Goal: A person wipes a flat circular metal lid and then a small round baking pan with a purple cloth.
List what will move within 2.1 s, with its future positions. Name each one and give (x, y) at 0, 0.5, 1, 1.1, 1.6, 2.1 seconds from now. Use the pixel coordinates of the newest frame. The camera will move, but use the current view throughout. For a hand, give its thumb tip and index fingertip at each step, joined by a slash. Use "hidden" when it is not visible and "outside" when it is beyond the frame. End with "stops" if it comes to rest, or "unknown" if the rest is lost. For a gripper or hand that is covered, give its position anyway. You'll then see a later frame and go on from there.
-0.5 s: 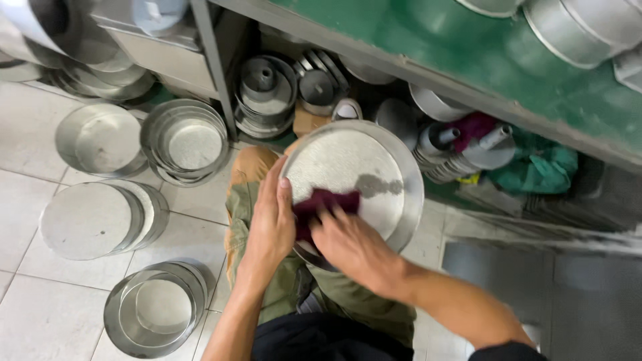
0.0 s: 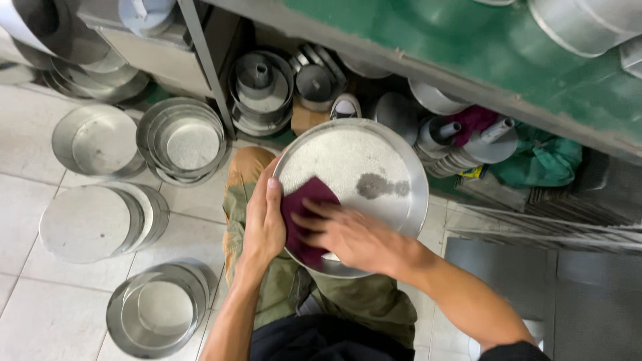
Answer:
round metal baking pan: (351, 197) (317, 145) (333, 151) (331, 151) (323, 145) (353, 131)
purple cloth: (309, 216) (352, 151) (273, 201) (288, 202) (282, 203) (382, 165)
left hand: (270, 178)/(284, 154) (241, 212)/(221, 166) (243, 213)/(217, 171) (240, 208)/(213, 167) (250, 217)/(216, 184) (294, 209)/(250, 179)
right hand: (324, 238)/(303, 236) (369, 181)/(355, 170) (287, 229)/(267, 217) (303, 229)/(290, 214) (293, 254)/(273, 211) (384, 188)/(370, 176)

